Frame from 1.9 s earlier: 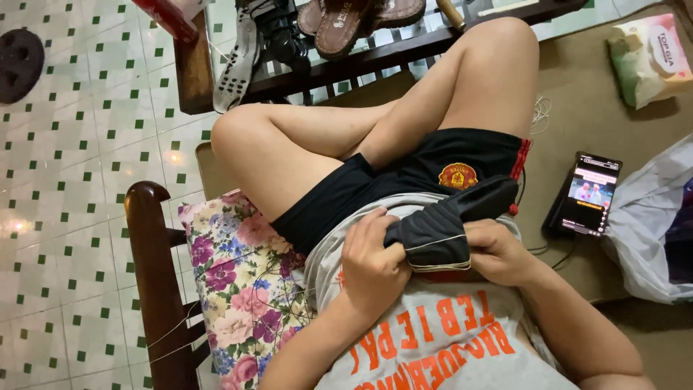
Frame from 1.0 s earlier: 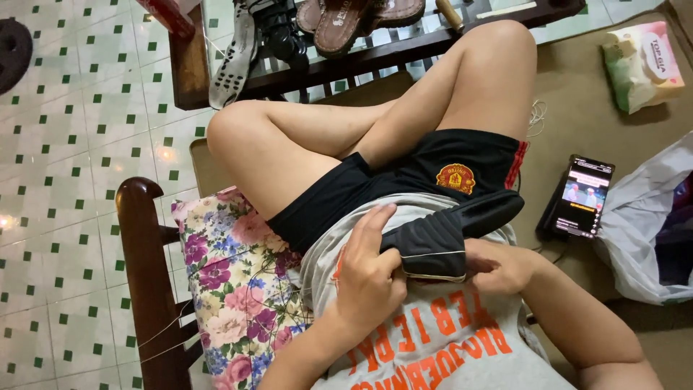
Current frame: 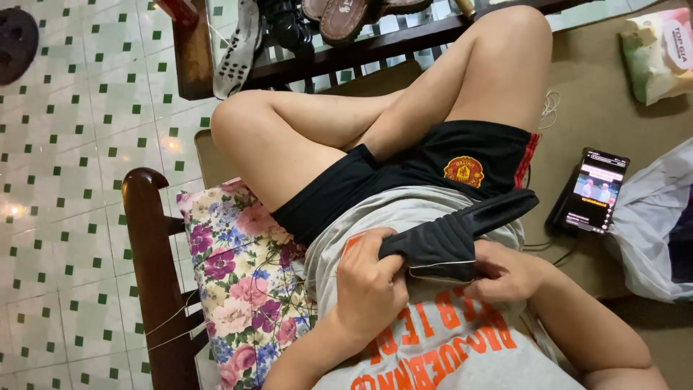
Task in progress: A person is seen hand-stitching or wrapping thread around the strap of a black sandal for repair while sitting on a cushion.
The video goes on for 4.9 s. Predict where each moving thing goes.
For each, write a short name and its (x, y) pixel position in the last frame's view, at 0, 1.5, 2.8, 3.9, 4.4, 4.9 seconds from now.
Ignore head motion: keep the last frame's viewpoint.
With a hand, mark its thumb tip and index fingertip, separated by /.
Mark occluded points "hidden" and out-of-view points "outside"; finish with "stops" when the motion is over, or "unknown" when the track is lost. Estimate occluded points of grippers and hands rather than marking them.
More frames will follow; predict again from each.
black slide sandal: (449, 238) (101, 203) (323, 186) (327, 174) (239, 165) (297, 182)
cream stitching thread: (442, 263) (317, 214) (362, 180) (324, 217) (318, 249) (350, 249)
left hand: (391, 268)/(396, 268) (123, 274)/(138, 266) (299, 247)/(301, 232) (324, 212)/(349, 177) (222, 195)/(261, 136) (268, 206)/(254, 184)
right hand: (464, 289)/(465, 284) (481, 187)/(483, 183) (402, 148)/(400, 171) (352, 224)/(375, 250) (365, 302)/(364, 298) (392, 282)/(399, 287)

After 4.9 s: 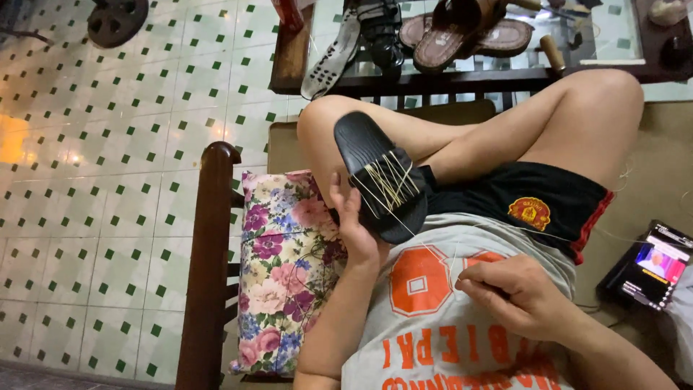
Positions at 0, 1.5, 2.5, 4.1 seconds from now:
black slide sandal: (380, 178) (394, 192) (416, 215) (432, 238)
cream stitching thread: (428, 247) (464, 223) (533, 222) (562, 228)
left hand: (353, 192)/(337, 171) (372, 201)/(379, 210) (429, 230)/(419, 222) (433, 262)/(445, 237)
right hand: (466, 285)/(469, 294) (541, 232)/(546, 246) (593, 217)/(609, 247) (477, 245)/(484, 255)

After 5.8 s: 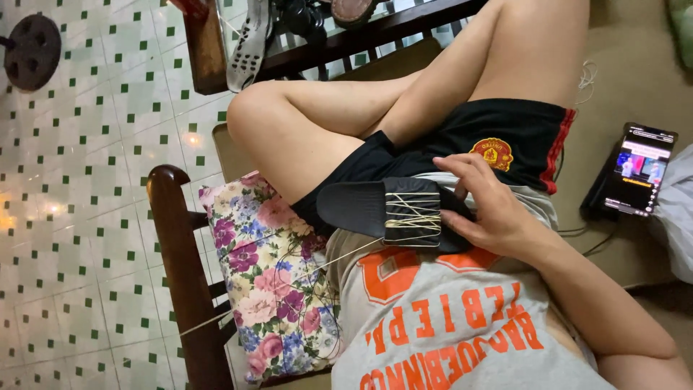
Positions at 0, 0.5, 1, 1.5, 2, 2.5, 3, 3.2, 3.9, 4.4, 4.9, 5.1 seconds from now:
black slide sandal: (396, 213) (394, 216) (395, 212) (395, 212) (397, 219) (394, 236) (387, 231) (385, 234) (387, 235) (384, 234) (392, 236) (386, 240)
cream stitching thread: (325, 265) (349, 254) (358, 231) (405, 256) (362, 274) (298, 273) (332, 274) (349, 275) (381, 263) (376, 272) (382, 293) (383, 304)
left hand: (25, 338)/(34, 321) (332, 268)/(317, 239) (342, 225)/(354, 246) (489, 345)/(475, 342) (299, 347)/(311, 365) (130, 297)/(143, 324) unknown
right hand: (445, 214)/(436, 160) (444, 219)/(434, 166) (443, 217)/(432, 166) (446, 212)/(429, 176) (451, 207)/(429, 185) (443, 218)/(425, 209) (439, 214)/(419, 205) (438, 217)/(418, 208) (439, 218)/(418, 213) (440, 214)/(419, 212) (455, 225)/(425, 221) (453, 232)/(427, 226)

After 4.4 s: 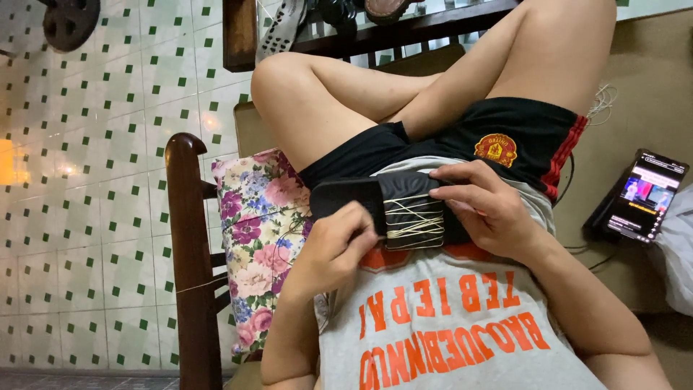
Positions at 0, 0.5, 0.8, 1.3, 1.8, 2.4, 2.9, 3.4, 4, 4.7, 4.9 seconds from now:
black slide sandal: (394, 211) (401, 214) (396, 214) (400, 210) (403, 229) (390, 219) (373, 200) (381, 212) (397, 227) (405, 224) (404, 222)
cream stitching thread: (384, 236) (393, 242) (392, 253) (404, 252) (430, 281) (504, 212) (549, 171) (549, 171) (549, 171) (419, 240) (421, 240)
left hand: (375, 234)/(368, 244) (387, 270)/(388, 276) (400, 287)/(400, 296) (396, 274)/(398, 278) (403, 247)/(410, 251) (404, 251)/(402, 227) (387, 234)/(383, 216) (404, 255)/(404, 235) (404, 289)/(424, 235) (392, 256)/(434, 229) (396, 266)/(425, 241)
right hand: (450, 199)/(431, 193) (464, 209)/(436, 203) (462, 213)/(437, 206) (410, 287)/(409, 281) (504, 343)/(487, 343) unknown

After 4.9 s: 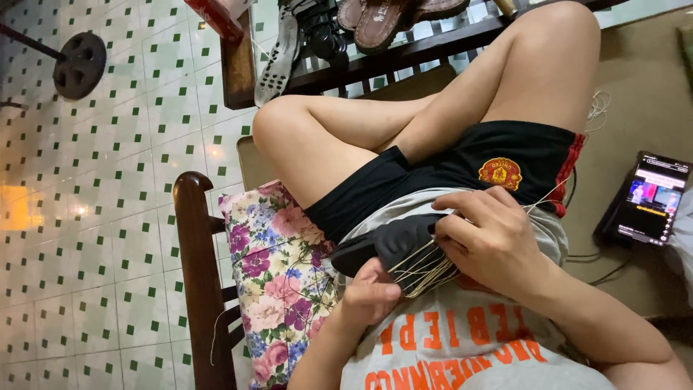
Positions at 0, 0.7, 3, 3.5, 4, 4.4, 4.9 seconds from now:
black slide sandal: (401, 249) (401, 247) (433, 161) (449, 148) (451, 157) (451, 157) (459, 152)
cream stitching thread: (417, 269) (411, 266) hidden hidden (469, 138) (537, 99) (517, 145)
left hand: (396, 294)/(423, 266) (365, 287)/(401, 247) unknown
right hand: (436, 222)/(446, 231) (441, 241)/(436, 232) (437, 166)/(419, 145) (392, 200)/(378, 160) outside/(631, 12) (591, 103)/(579, 82) (505, 155)/(506, 146)

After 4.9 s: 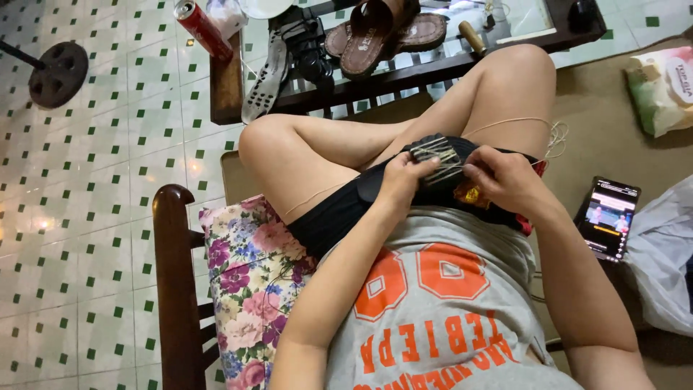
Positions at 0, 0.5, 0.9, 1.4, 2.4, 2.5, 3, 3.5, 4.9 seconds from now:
black slide sandal: (427, 168) (427, 181) (429, 224) (432, 219) (413, 222) (411, 222) (404, 227) (405, 224) (476, 189)
cream stitching thread: (476, 163) (476, 165) (464, 191) (470, 178) (464, 175) (460, 180) (453, 188) (421, 230) hidden
left hand: (441, 157)/(430, 152) (426, 178)/(426, 172) (420, 243)/(454, 205) (416, 249)/(461, 190) (403, 232)/(454, 198) (400, 230)/(450, 198) (397, 235)/(438, 205) (360, 255)/(396, 206) unknown
right hand: (467, 171)/(467, 164) (508, 147)/(511, 145) (479, 163)/(479, 162) (490, 155)/(490, 155) (499, 174)/(507, 169) (494, 199)/(486, 198) (457, 212)/(453, 206) (461, 210)/(455, 206) (540, 186)/(536, 187)

